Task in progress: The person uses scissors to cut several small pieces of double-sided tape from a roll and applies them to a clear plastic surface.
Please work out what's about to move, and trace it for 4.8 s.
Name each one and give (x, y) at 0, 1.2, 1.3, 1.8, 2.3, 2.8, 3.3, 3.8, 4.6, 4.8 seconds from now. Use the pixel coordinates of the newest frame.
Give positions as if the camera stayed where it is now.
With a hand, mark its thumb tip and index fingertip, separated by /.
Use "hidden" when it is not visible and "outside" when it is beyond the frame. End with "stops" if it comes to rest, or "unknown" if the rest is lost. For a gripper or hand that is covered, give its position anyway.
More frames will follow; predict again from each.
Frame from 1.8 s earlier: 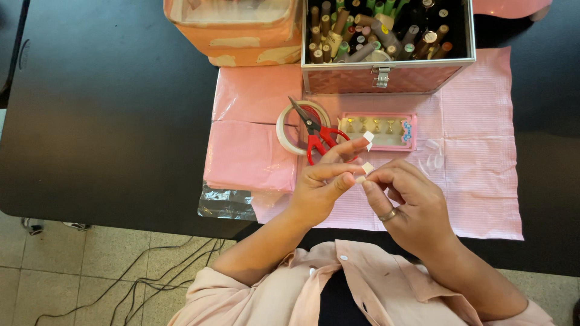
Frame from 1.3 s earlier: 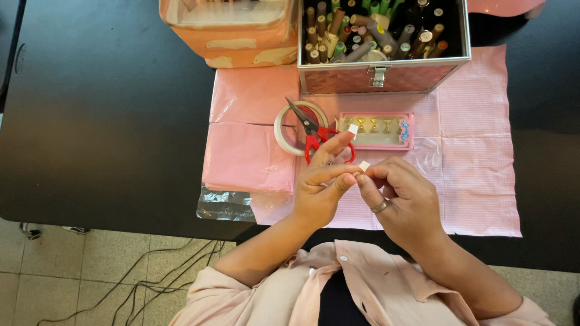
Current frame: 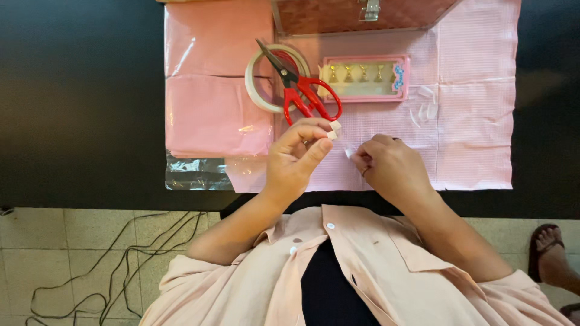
small white tape piece: (335, 125) (336, 124) (333, 111) (341, 115) (334, 108) (335, 105) (315, 118) (322, 127) (327, 149) (326, 160)
small white tape piece: (333, 135) (341, 122) (342, 121) (359, 143) (352, 141) (354, 140) (346, 137) (352, 145) (358, 160) (362, 163)
left hand: (328, 141)/(324, 136) (334, 143)/(330, 126) (336, 147)/(328, 118) (344, 160)/(337, 117) (340, 156)/(330, 110) (344, 159)/(331, 108) (343, 159)/(317, 116) (352, 159)/(330, 125) (346, 167)/(352, 158) (349, 173)/(339, 153)
right hand: (365, 160)/(363, 158) (395, 137)/(397, 131) (375, 156)/(376, 153) (361, 157)/(357, 167) (374, 140)/(380, 131) (368, 143)/(369, 144) (365, 155)/(357, 159) (355, 154)/(348, 153) (349, 164)/(351, 166) (350, 166)/(354, 166)

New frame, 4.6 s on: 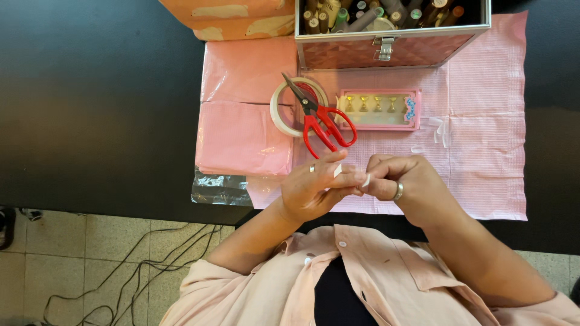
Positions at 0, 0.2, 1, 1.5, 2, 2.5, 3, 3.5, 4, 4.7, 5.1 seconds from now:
small white tape piece: (338, 170) (337, 180) (325, 119) (323, 121) (336, 124) (342, 147) (354, 152) (358, 149) (361, 151) (358, 139) (354, 144)
small white tape piece: (366, 181) (369, 183) (363, 172) (361, 173) (356, 167) (351, 162) (363, 166) (367, 163) (369, 164) (372, 166) (368, 172)
left hand: (355, 188)/(361, 179) (358, 193)/(348, 173) (359, 191)/(324, 123) (357, 192)/(323, 126) (367, 181)/(341, 128) (336, 163)/(339, 150) (345, 167)/(349, 153) (348, 163)/(354, 150) (357, 169)/(356, 151) (358, 168)/(354, 141) (349, 176)/(351, 146)
right hand: (359, 186)/(360, 187) (360, 187)/(363, 187) (368, 192)/(365, 185) (364, 184)/(362, 185) (365, 172)/(367, 171) (376, 175)/(377, 171) (441, 149)/(449, 147) (443, 148)/(446, 150) (443, 148)/(447, 148) (386, 173)/(385, 178) (376, 175)/(360, 188)

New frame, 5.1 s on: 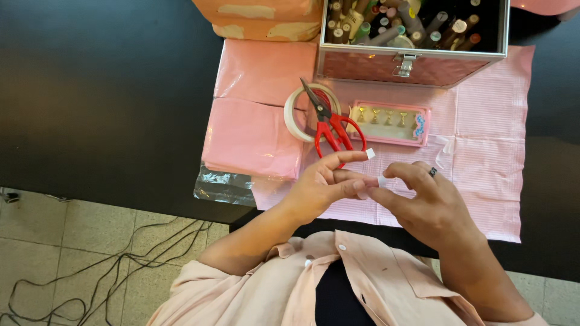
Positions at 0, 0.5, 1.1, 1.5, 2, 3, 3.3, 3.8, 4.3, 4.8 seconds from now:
small white tape piece: (370, 153) (364, 144) (359, 136) (354, 143) (352, 136) (353, 145) (356, 140) (361, 173) (374, 175) (378, 169)
left hand: (362, 185)/(366, 155) (363, 190)/(362, 148) (365, 193)/(358, 140) (365, 193)/(355, 142) (362, 198)/(351, 138) (372, 199)/(360, 146) (372, 196)/(355, 141) (350, 175)/(357, 173) (359, 181)/(368, 176) (366, 180)/(375, 171)
right hand: (393, 186)/(375, 197) (385, 185)/(378, 187) (382, 176)/(384, 180) (379, 189)/(380, 199) (376, 190)/(373, 195) (374, 183)/(377, 185) (379, 186)/(383, 187) (381, 188)/(381, 183) (441, 170)/(448, 169) (439, 171)/(444, 171)

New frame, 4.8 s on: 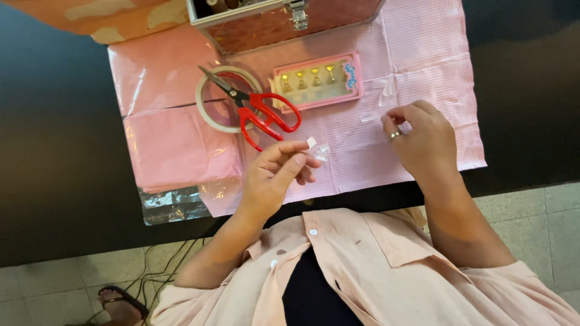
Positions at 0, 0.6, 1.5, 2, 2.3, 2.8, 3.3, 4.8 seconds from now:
small white tape piece: (311, 141) (274, 132) hidden hidden hidden hidden hidden hidden
left hand: (302, 158)/(308, 144) (301, 179)/(277, 132) (286, 174)/(247, 130) (290, 178)/(259, 144) (290, 178)/(259, 149) (295, 178)/(264, 144) (291, 163)/(288, 153) (221, 145)/(222, 133)
right hand: (385, 118)/(390, 116) (300, 169)/(304, 169) (296, 172)/(298, 178) (287, 172)/(290, 182) (289, 170)/(292, 178) (292, 170)/(292, 172) (323, 144)/(327, 141) (265, 138)/(280, 122)

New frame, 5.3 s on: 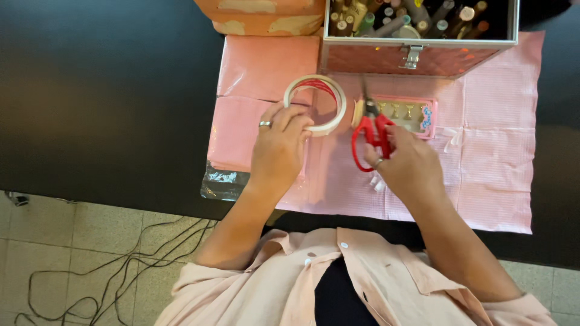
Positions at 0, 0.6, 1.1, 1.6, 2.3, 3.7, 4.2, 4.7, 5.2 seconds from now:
red-handled scissors: (372, 116) (364, 117) (364, 117) (364, 117) (364, 117) (384, 168) (379, 166) (380, 169) (379, 171)
roll of white double-sided tape: (314, 105) (344, 125) (322, 163) (325, 167) (329, 168) (328, 172) (332, 163) (332, 166) (311, 105)
left hand: (309, 129)/(309, 124) (326, 151)/(320, 143) (314, 172)/(314, 145) (322, 166)/(321, 164) (332, 176)/(326, 151) (329, 187)/(332, 158) (332, 185)/(336, 157) (334, 176)/(334, 164) (310, 156)/(301, 126)
right hand: (365, 149)/(388, 131) (367, 149)/(377, 143) (334, 178)/(331, 175) (336, 174)/(334, 174) (364, 150)/(386, 133) (404, 200)/(396, 160) (401, 189)/(393, 156) (400, 182)/(403, 169) (399, 181)/(406, 163)

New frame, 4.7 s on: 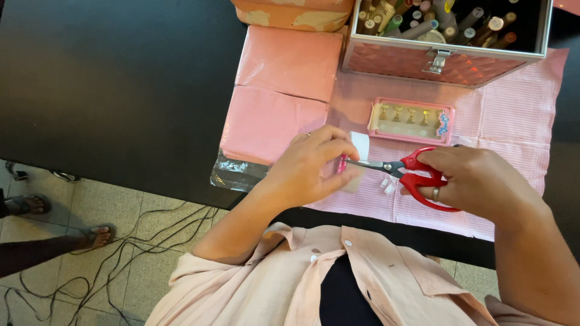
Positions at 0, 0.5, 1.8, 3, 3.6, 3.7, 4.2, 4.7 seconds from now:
red-handled scissors: (401, 169) (400, 172) (443, 179) (427, 200) (421, 191) (420, 195) (411, 195) (413, 129)
roll of white double-sided tape: (353, 162) (328, 97) stops
small white tape piece: hidden (330, 113) (378, 130) (389, 124) (372, 121) (369, 121) (386, 125) (331, 100)
small white tape piece: hidden hidden hidden (410, 171) (396, 164) (388, 170) (383, 176) (346, 125)
left hand: (354, 172)/(354, 160) (332, 151)/(326, 119) (369, 140)/(368, 132) (402, 174)/(383, 129) (371, 148)/(376, 140) (371, 150)/(374, 143) (381, 171)/(379, 166) (333, 132)/(337, 130)
right hand: (416, 185)/(420, 173) (415, 184)/(424, 167) (412, 198)/(410, 190) (414, 239)/(401, 217) (385, 222)/(420, 190) (388, 215)/(425, 192) (391, 211)/(411, 191) (396, 159)/(424, 143)

